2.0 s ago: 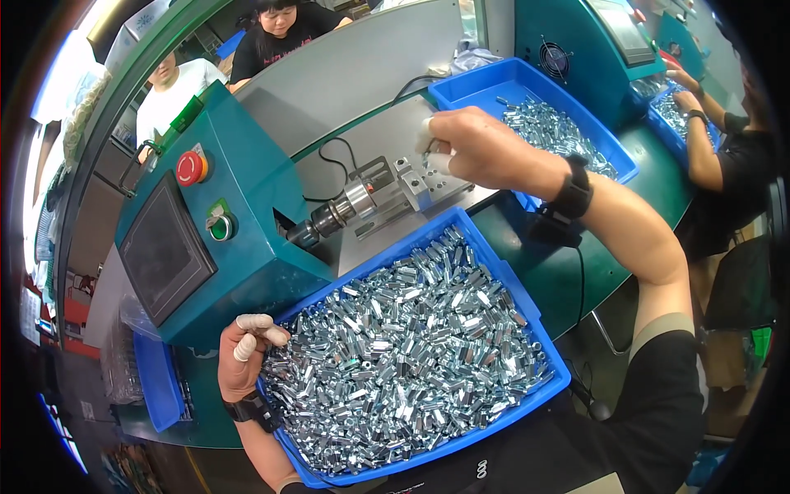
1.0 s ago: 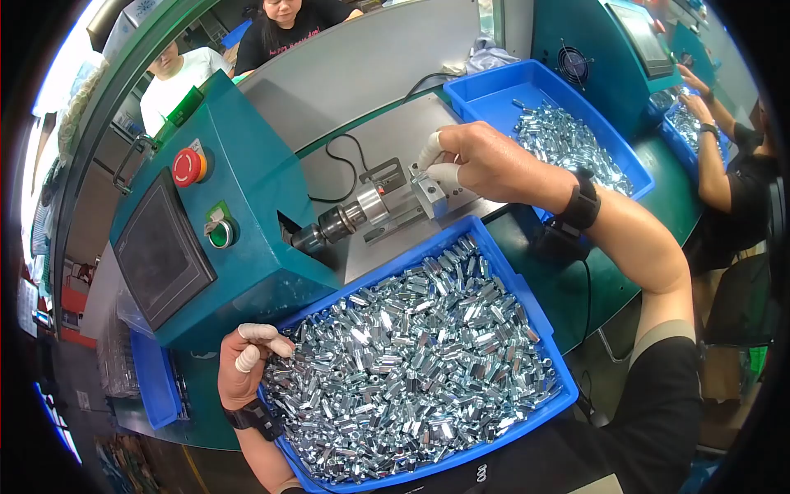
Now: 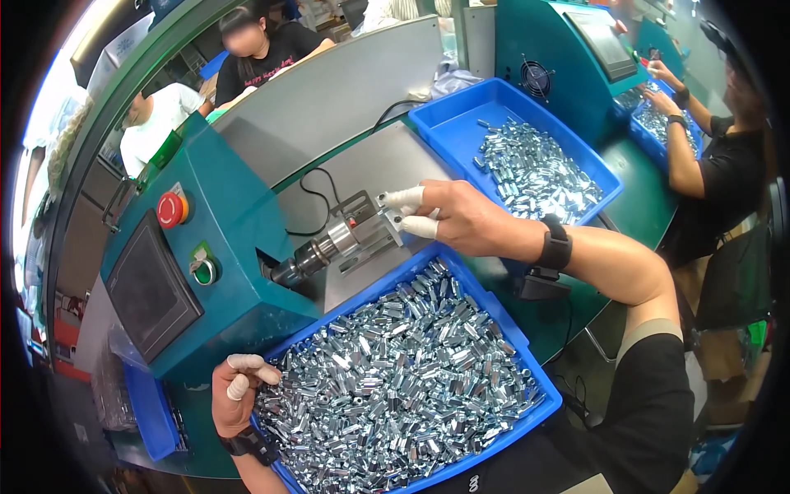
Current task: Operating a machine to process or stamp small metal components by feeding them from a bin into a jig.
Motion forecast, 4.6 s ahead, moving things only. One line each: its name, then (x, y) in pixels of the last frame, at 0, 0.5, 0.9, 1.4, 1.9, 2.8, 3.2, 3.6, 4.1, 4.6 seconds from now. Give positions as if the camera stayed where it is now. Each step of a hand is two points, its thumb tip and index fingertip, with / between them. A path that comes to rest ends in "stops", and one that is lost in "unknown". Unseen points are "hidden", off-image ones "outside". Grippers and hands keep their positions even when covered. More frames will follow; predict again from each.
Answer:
sliding metal jig block: (394, 220) (391, 218) (388, 221) (374, 232) (365, 232) (362, 234) (366, 232) (393, 220) stops
right hand: (405, 225)/(391, 199) (408, 228)/(397, 209) (408, 236)/(391, 215) (400, 244)/(380, 225) (395, 246)/(375, 235) (396, 250)/(371, 234) (393, 239)/(375, 232) (397, 206)/(398, 205) (412, 179)/(405, 156) (446, 293)/(435, 272)

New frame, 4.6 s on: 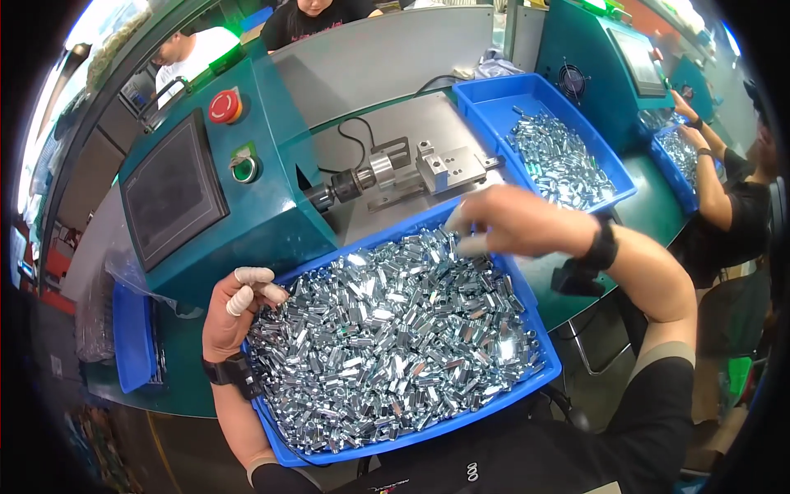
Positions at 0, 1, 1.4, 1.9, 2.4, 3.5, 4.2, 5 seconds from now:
sliding metal jig block: (432, 168) (432, 168) (432, 168) (432, 168) (430, 167) (421, 172) (413, 172) (412, 172)
small silver hex fitting: hidden (447, 228) (428, 152) (427, 156) hidden hidden hidden hidden
right hand: (469, 244)/(461, 224) (458, 231)/(458, 222) (445, 152)/(440, 147) (442, 159)/(435, 148) (445, 177)/(435, 153) (441, 174)/(431, 162) (439, 178)/(421, 163) (438, 192)/(415, 165)

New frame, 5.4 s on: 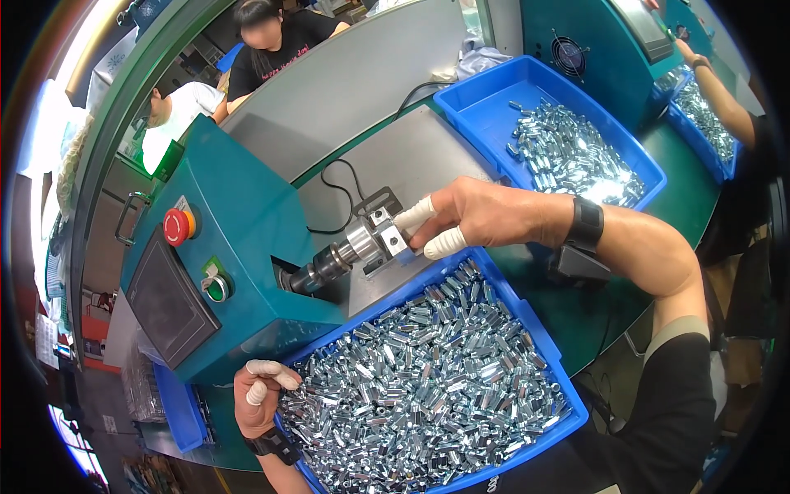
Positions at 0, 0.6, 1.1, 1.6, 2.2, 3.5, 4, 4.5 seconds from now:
sliding metal jig block: (390, 236) (390, 238) (388, 237) (427, 218) (424, 220) stops
small silver hex fitting: hidden hidden hidden hidden hidden (423, 196) (415, 203) (408, 211)
right hand: (429, 259)/(398, 223) (428, 250)/(400, 227) (426, 247)/(398, 228) (412, 203)/(423, 169) (502, 146)/(496, 108) (437, 196)/(427, 187) (427, 198)/(421, 193) (438, 215)/(423, 195)

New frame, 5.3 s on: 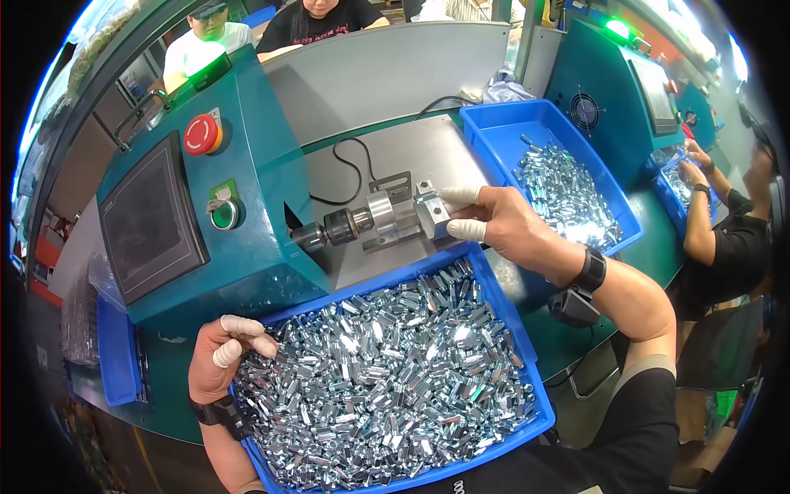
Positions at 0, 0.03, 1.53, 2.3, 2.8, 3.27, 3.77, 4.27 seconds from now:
sliding metal jig block: (432, 210) (432, 209) (405, 216) (404, 217) (435, 210) (426, 206) (439, 210) (439, 210)
right hand: (452, 226)/(442, 195) (453, 226)/(442, 196) (428, 231)/(410, 210) (431, 221)/(412, 193) (436, 189)/(429, 178) (425, 196)/(433, 179) (542, 164)/(544, 142) (470, 314)/(461, 302)

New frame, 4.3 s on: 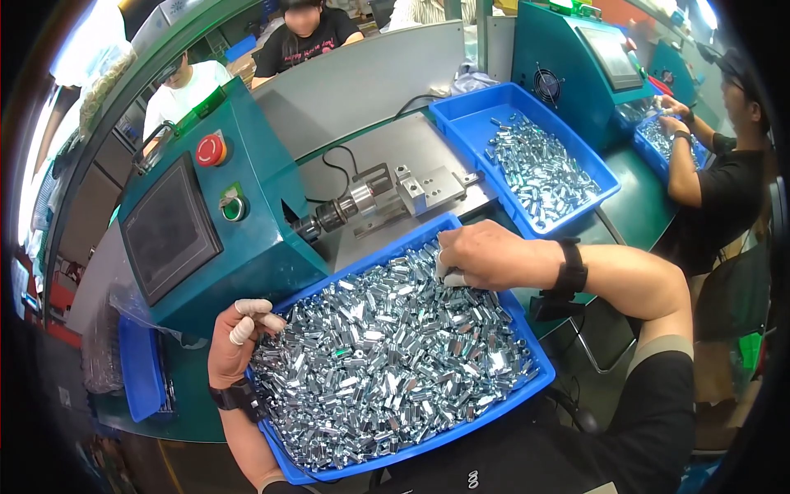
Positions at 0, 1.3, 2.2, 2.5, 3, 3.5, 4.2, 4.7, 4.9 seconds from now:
sliding metal jig block: (411, 190) (411, 190) (411, 190) (406, 192) (398, 193) (382, 201) (379, 201) (386, 198) (408, 196)
small silver hex fitting: (442, 277) (399, 180) (401, 182) hidden hidden hidden hidden hidden hidden
right hand: (457, 282)/(447, 273) (410, 179)/(414, 175) (414, 186)/(414, 175) (419, 201)/(410, 172) (409, 202)/(403, 188) (395, 214)/(389, 197) (393, 219)/(390, 199) (397, 212)/(399, 194) (396, 184)/(413, 175)

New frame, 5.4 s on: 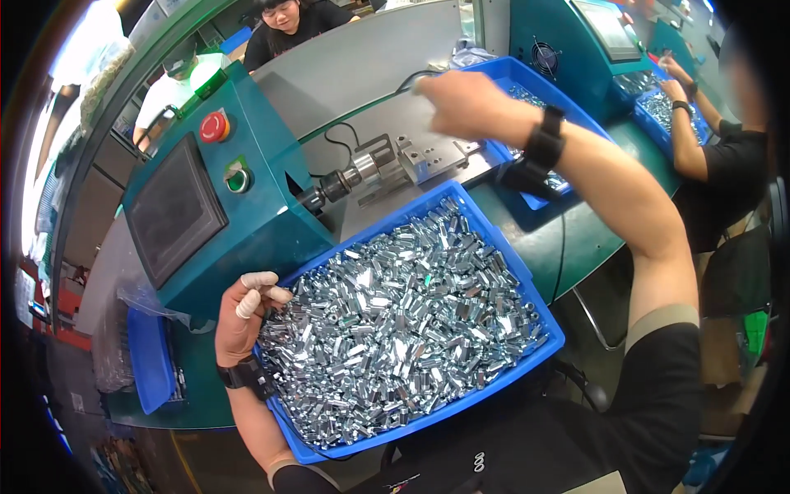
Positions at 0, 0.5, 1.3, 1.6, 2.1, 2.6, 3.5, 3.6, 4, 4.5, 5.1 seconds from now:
sliding metal jig block: (413, 162) (413, 162) (413, 162) (413, 162) (413, 162) (412, 159) (398, 166) (396, 166) (389, 169) stops
right hand: (432, 116)/(433, 95) (485, 267)/(473, 247) (415, 140)/(419, 137) (415, 142)/(418, 142) (425, 154)/(418, 144) (423, 164)/(415, 143) (407, 169)/(403, 163) (405, 172)/(400, 166) (400, 178)/(395, 166) stops

